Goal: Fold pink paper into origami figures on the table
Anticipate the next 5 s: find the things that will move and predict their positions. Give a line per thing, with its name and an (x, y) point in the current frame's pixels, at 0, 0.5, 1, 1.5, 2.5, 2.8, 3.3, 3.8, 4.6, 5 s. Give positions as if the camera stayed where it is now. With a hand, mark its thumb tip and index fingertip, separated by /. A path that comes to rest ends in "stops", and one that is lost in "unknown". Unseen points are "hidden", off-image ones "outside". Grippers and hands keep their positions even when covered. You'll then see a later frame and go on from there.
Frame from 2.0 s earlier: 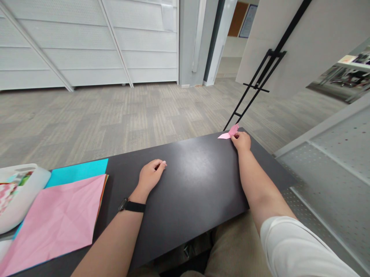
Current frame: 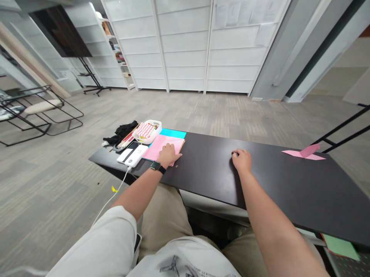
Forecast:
pink paper sheet: (164, 148) (166, 147) (211, 152) (221, 167) (220, 169) (220, 169) (220, 169) (221, 167) (221, 167) (212, 162)
left hand: (181, 154)/(174, 148) (171, 148)/(171, 150) (216, 167)/(216, 168) (222, 169)/(220, 159) (215, 165)/(214, 154) (211, 152)/(209, 143) (217, 175)/(219, 163) (213, 197)/(218, 180) (215, 198)/(219, 179) (228, 195)/(223, 174)
right hand: (235, 154)/(232, 153) (235, 154)/(231, 154) (245, 151)/(242, 150) (259, 147)/(254, 148) (223, 164)/(225, 155) (223, 164)/(225, 155) (224, 164)/(224, 154) (227, 157)/(227, 149) (241, 163)/(245, 156) (227, 180)/(224, 172)

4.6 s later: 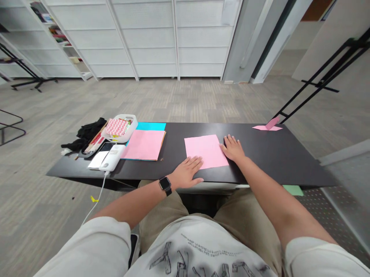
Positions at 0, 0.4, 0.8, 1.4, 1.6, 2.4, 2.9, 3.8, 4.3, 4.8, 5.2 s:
pink paper sheet: (205, 152) (196, 149) (198, 154) (210, 155) (208, 153) (204, 150) (208, 153) (206, 150) stops
left hand: (204, 181)/(205, 162) (215, 175)/(208, 158) (204, 175)/(204, 160) (194, 162)/(204, 159) (198, 161)/(201, 158) (201, 166)/(206, 164) (191, 166)/(198, 158) (189, 154)/(190, 154) (190, 155)/(190, 154) (190, 155)/(187, 155) (189, 154)/(186, 144)
right hand: (222, 144)/(224, 137) (212, 162)/(208, 156) (215, 163)/(211, 159) (233, 160)/(225, 152) (232, 162)/(224, 153) (228, 164)/(222, 155) (228, 160)/(221, 157) (223, 156)/(218, 154) (222, 157)/(220, 155) (221, 155)/(222, 156) (221, 155)/(225, 141)

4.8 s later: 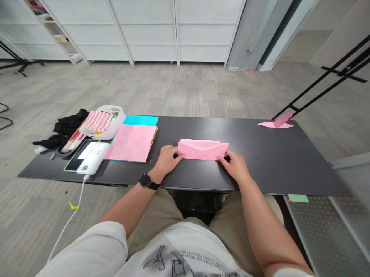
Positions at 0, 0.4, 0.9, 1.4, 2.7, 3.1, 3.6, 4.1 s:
left hand: (184, 156)/(180, 155) (183, 154)/(180, 143) (181, 153)/(179, 142) (190, 157)/(197, 152) (197, 158)/(200, 154) stops
right hand: (219, 157)/(220, 157) (219, 157)/(225, 141) (219, 157)/(216, 148) (215, 157)/(212, 154) (209, 165)/(203, 161) (225, 165)/(219, 158) (221, 152)/(215, 146) (204, 157)/(201, 148)

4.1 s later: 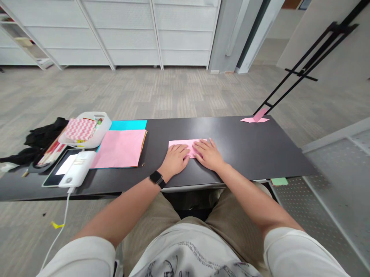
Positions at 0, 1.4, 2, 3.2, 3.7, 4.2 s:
pink paper sheet: (190, 148) (189, 148) (185, 144) (181, 139) (182, 142) (182, 142)
left hand: (189, 157)/(191, 153) (192, 161)/(193, 150) (189, 153)/(188, 154) (182, 146)/(183, 147) (184, 148)/(184, 150) (184, 148)/(185, 146)
right hand: (195, 154)/(191, 146) (200, 154)/(192, 146) (206, 151)/(195, 144) (196, 137)/(196, 140) stops

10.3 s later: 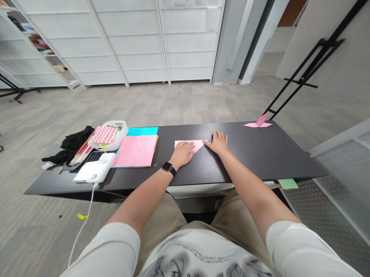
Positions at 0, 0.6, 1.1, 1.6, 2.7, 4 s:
left hand: (194, 152)/(196, 148) (194, 152)/(196, 147) (194, 151)/(196, 148) (197, 150)/(201, 148) (196, 150)/(203, 145) (195, 153)/(196, 147)

